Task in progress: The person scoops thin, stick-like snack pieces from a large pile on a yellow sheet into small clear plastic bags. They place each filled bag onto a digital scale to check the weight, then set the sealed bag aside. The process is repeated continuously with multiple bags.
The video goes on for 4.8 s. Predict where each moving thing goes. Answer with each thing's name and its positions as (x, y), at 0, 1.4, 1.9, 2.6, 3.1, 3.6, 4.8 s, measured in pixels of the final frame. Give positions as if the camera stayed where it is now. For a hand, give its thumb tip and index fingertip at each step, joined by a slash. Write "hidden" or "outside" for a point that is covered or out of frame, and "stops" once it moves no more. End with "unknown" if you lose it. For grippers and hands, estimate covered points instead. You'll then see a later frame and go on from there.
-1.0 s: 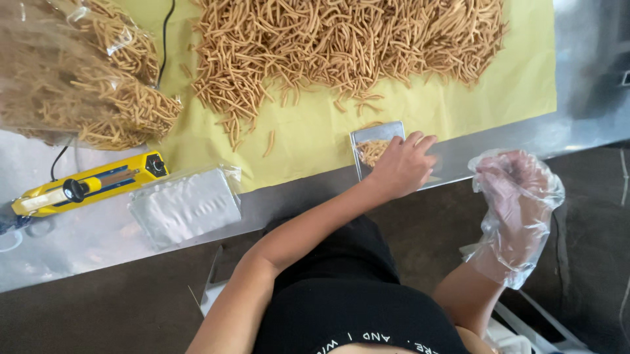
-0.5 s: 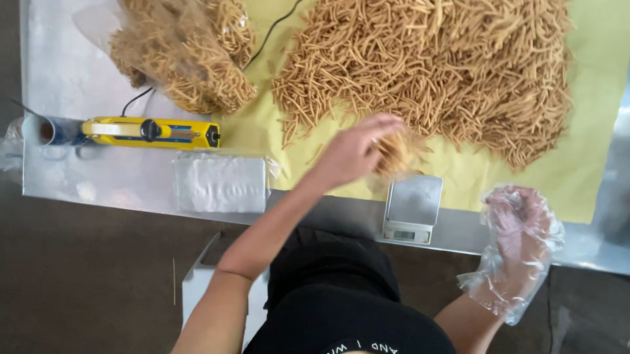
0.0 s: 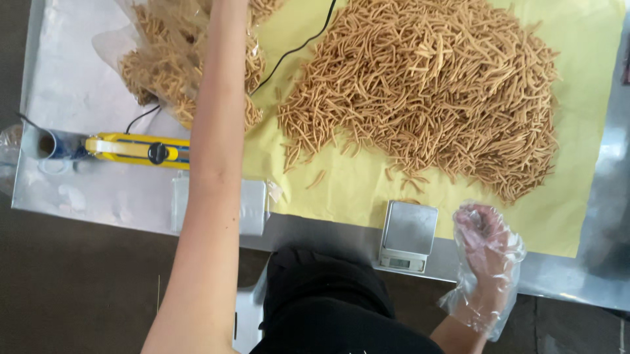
clear bag filled with snack sticks: (258, 8) hidden (244, 7) stops
small clear plastic bag: hidden (225, 201) (228, 203) (309, 144) (338, 137) (359, 148) (352, 167)
left hand: outside (266, 215)/(259, 213) (239, 196)/(235, 190) (314, 156)/(319, 151) (351, 160)/(363, 135) (379, 167)/(379, 136) (368, 158)/(359, 125)
right hand: (460, 217)/(468, 211) (367, 175)/(362, 175) (315, 145)/(289, 146) (376, 127)/(363, 114) (441, 141)/(424, 127) (429, 143)/(422, 130) (432, 166)/(439, 147)

